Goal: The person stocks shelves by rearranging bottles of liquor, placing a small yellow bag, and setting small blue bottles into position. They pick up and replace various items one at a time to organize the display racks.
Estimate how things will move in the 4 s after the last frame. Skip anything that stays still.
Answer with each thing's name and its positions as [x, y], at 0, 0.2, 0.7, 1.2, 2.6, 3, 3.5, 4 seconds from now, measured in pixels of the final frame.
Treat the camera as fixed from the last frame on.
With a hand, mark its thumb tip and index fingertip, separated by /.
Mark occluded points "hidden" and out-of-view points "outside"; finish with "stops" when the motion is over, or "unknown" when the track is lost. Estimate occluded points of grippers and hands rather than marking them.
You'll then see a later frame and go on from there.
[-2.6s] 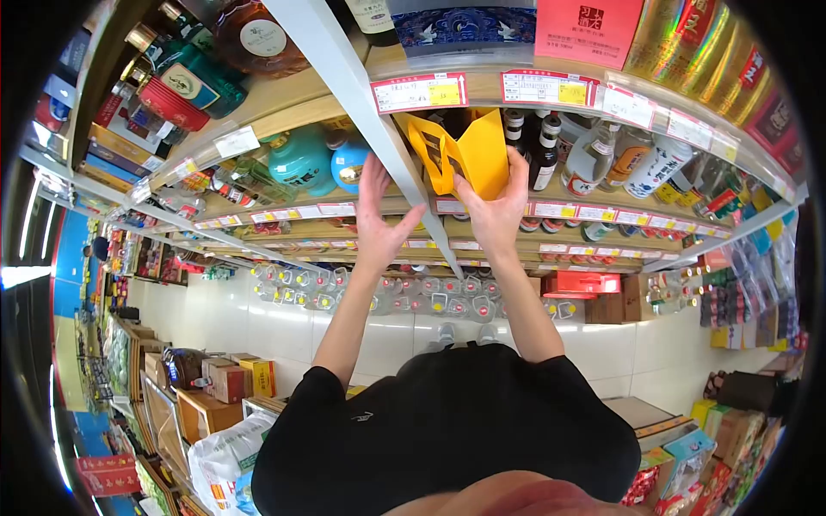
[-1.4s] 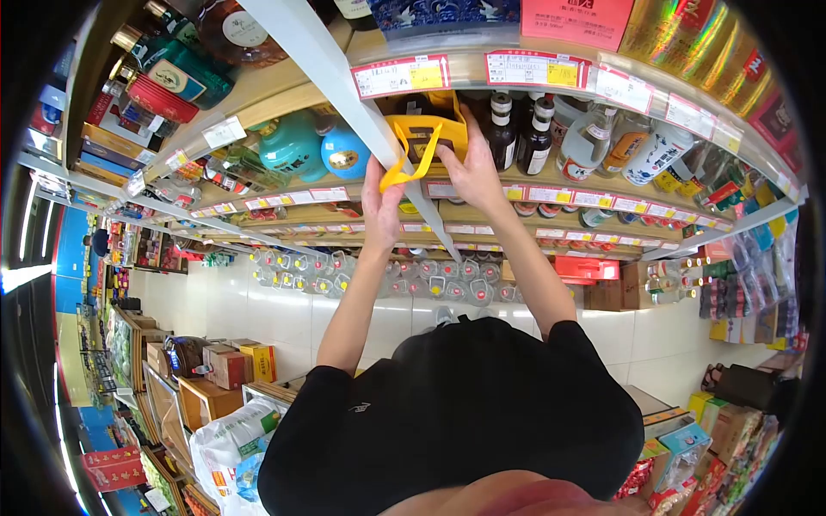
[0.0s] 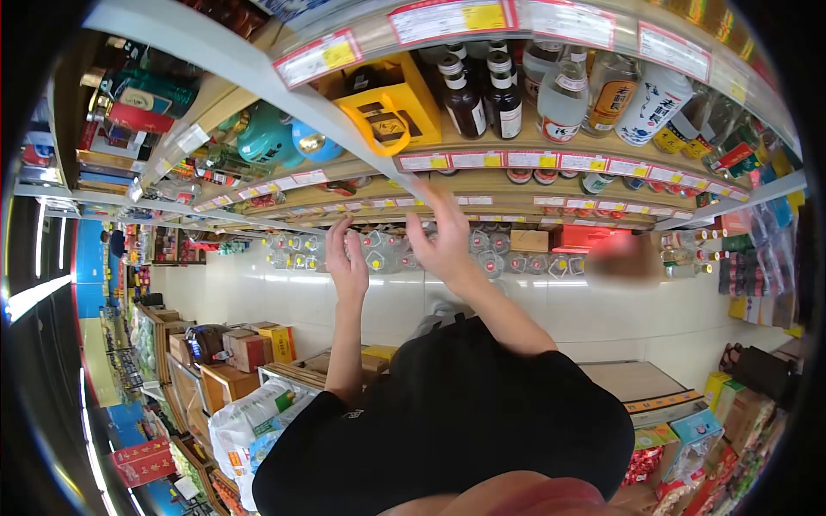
left hand: [353, 232]/[350, 220] [376, 247]/[371, 234] [292, 299]/[287, 292] [257, 345]/[255, 346] [243, 335]/[248, 338] [209, 310]/[213, 312] [146, 247]/[142, 241] [128, 221]/[122, 214]
right hand: [410, 217]/[420, 186] [425, 274]/[424, 261] [478, 301]/[480, 304] [397, 287]/[408, 275] [165, 227]/[161, 216] [147, 242]/[143, 237] [135, 226]/[131, 217] [134, 218]/[131, 212]

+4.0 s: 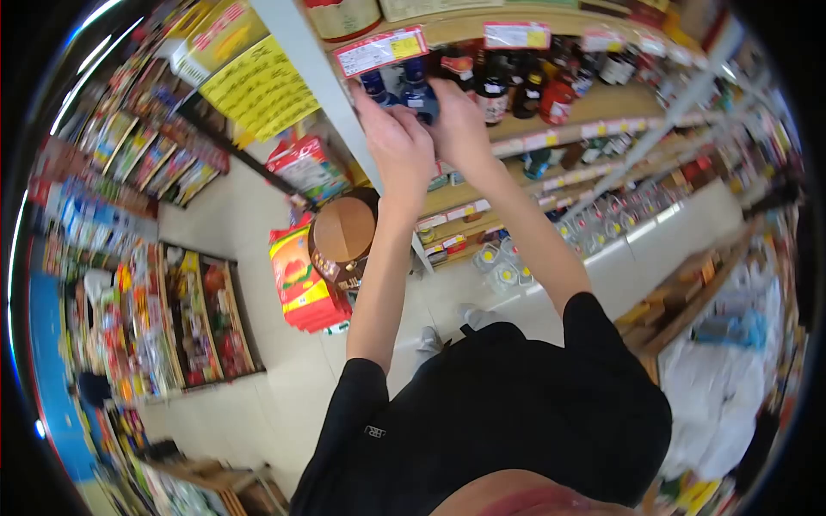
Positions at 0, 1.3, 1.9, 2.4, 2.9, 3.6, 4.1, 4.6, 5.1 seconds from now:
dark blue liquor bottle: [379, 93] [615, 155] [638, 89] [629, 81] [621, 79] [631, 80] stops
dark blue liquor bottle: [418, 98] [632, 272] [689, 169] [673, 97] [646, 73] [647, 84] stops
left hand: [399, 112]/[351, 83] [652, 170]/[658, 152] [665, 90]/[661, 77] [651, 67]/[647, 66] [641, 51]/[635, 45] [647, 128]/[644, 103] [512, 330]/[508, 341] [522, 271]/[518, 272] [573, 302]/[562, 302]
right hand: [418, 117]/[429, 83] [637, 277]/[652, 262] [692, 176]/[706, 163] [683, 104]/[689, 85] [660, 78]/[659, 58] [668, 145]/[671, 131] [632, 352]/[631, 357] [629, 318]/[629, 317] [638, 346]/[634, 349]

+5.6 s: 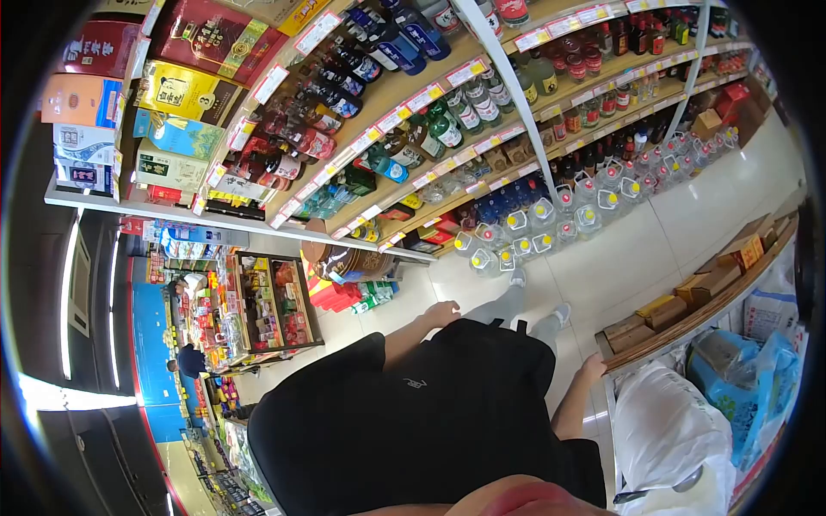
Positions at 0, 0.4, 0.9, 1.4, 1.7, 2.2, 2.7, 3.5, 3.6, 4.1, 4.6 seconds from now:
pair of small green bottles: [357, 179] [357, 179] [357, 179] [360, 184] [362, 187] [352, 193] [376, 245] [411, 102] [409, 73] [411, 59] [425, 45]
left hand: [460, 315]/[457, 308] [468, 280]/[464, 269] [348, 182]/[336, 180] [353, 177]/[345, 168] [353, 176]/[347, 170] [345, 193]/[338, 189] [366, 235]/[362, 227] [408, 127]/[377, 86] [414, 103]/[385, 73] [422, 83]/[401, 72] [433, 72]/[416, 68]
right hand: [597, 353]/[599, 361] [574, 370]/[571, 368] [536, 372]/[542, 372] [507, 373]/[519, 378] [491, 378]/[503, 380] [493, 348]/[503, 349] [378, 270]/[382, 232] [405, 120]/[402, 74] [409, 92]/[399, 51] [417, 73]/[397, 42] [431, 65]/[419, 29]

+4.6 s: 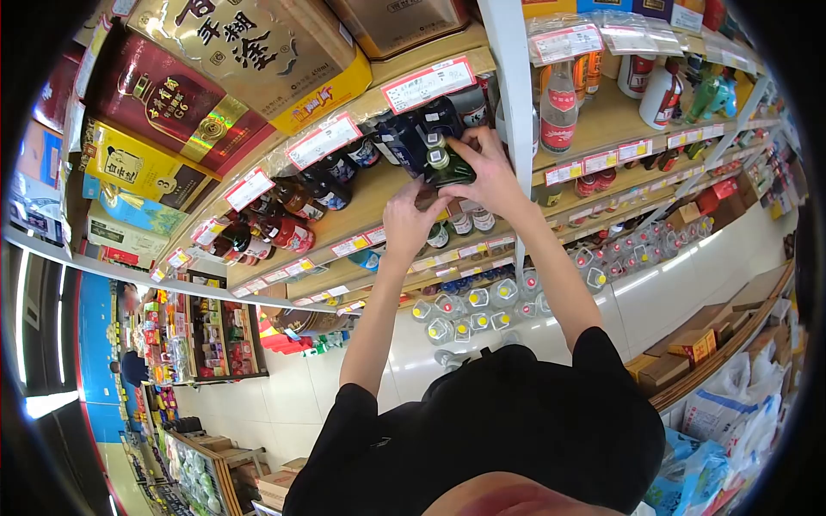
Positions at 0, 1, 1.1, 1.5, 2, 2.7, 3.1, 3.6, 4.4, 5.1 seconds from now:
pair of clear bottles with light blue caps: [286, 276] [286, 276] [286, 276] [286, 276] [286, 276] [271, 261] [272, 262] [286, 283] [304, 324] [290, 262]
pair of clear bottles with light blue caps: hidden hidden hidden [313, 267] [313, 267] [307, 271] [299, 276] [303, 275] [330, 348] [349, 202]
left hand: [448, 200]/[428, 184] [397, 309]/[396, 301] [387, 347]/[385, 338] [322, 362]/[309, 353] [268, 303]/[254, 298] [260, 272]/[256, 270] [264, 274]/[258, 270] [270, 289]/[260, 283] [289, 326]/[290, 320] [270, 276]/[264, 262]
right hand: [449, 194]/[448, 144] [442, 283]/[439, 269] [428, 310]/[424, 299] [354, 336]/[351, 322] [278, 288]/[282, 278] [274, 267]/[278, 257] [270, 274]/[275, 263] [281, 283]/[282, 271] [310, 350]/[307, 338] [325, 186]/[322, 168]

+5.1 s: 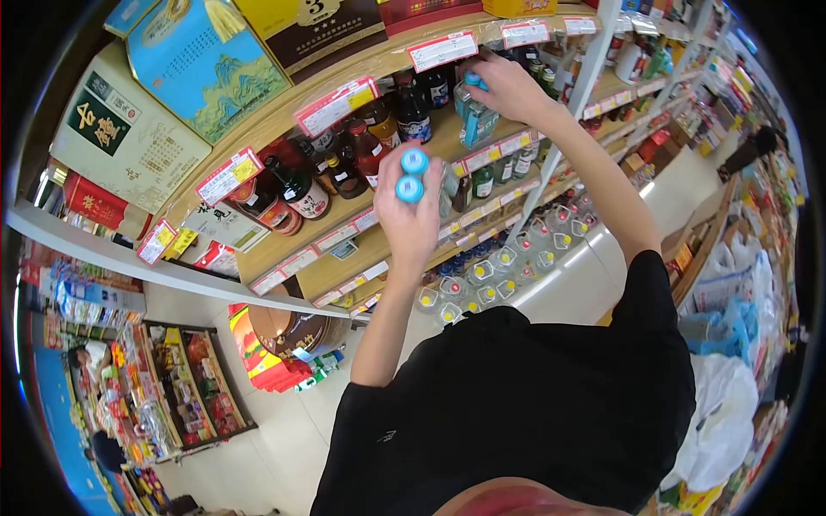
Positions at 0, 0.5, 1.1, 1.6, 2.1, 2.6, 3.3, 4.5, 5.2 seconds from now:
pair of clear bottles with light blue caps: [416, 177] [430, 114] [425, 109] [441, 110] [447, 123] stops
left hand: [436, 167]/[419, 153] [455, 90]/[436, 89] [449, 85]/[429, 91] [461, 84]/[434, 80] [453, 183]/[441, 159] [422, 236]/[424, 215] [346, 302]/[325, 288] [454, 384]/[446, 369] [521, 329]/[514, 321]
right hand: [470, 88]/[466, 71] [462, 83]/[458, 71] [492, 107]/[492, 94] [509, 183]/[509, 178] [531, 279]/[532, 273] [548, 334]/[546, 338] [528, 394]/[530, 398] [559, 399]/[556, 400] [618, 369]/[613, 371]

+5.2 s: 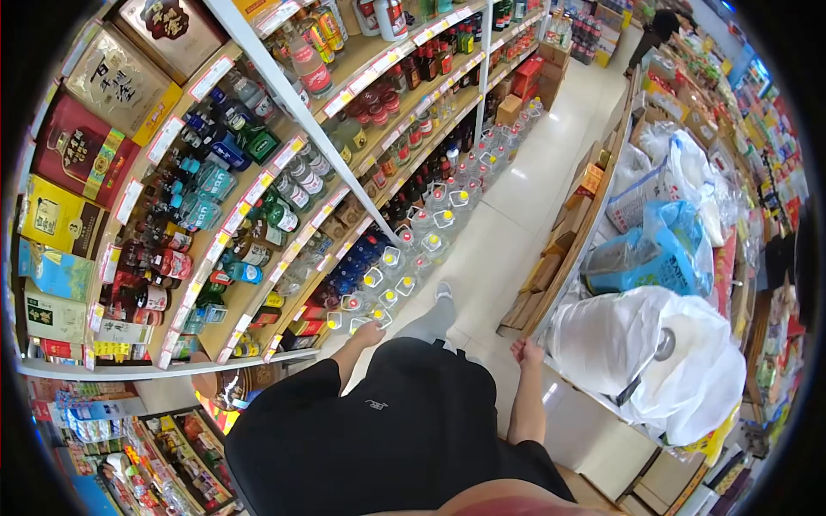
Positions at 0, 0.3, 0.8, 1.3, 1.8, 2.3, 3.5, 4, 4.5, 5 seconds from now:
round teal bottle with blue label: [243, 271] [243, 271] [243, 271] [243, 271] [243, 271] [243, 271] [231, 274] [264, 301] [357, 214] [362, 26]
flat teal glass bottle: [210, 310] [210, 310] [210, 310] [210, 310] [210, 310] hidden [270, 313] [423, 372] [457, 285] [464, 165]
left hand: [385, 331]/[381, 325] [392, 305]/[388, 306] [389, 310]/[386, 314] [364, 323]/[366, 324] [298, 342]/[294, 337] [229, 291]/[229, 287] [230, 281]/[227, 270] [261, 297]/[256, 295] [353, 215]/[343, 209] [363, 17]/[349, 16]
right hand: [526, 335]/[520, 339] [527, 337]/[520, 340] [514, 346]/[516, 352] [514, 324]/[512, 326] [474, 390]/[471, 392] [333, 308]/[338, 300] [253, 331]/[253, 315] [410, 377]/[424, 370] [450, 291]/[463, 276] [465, 159]/[471, 144]

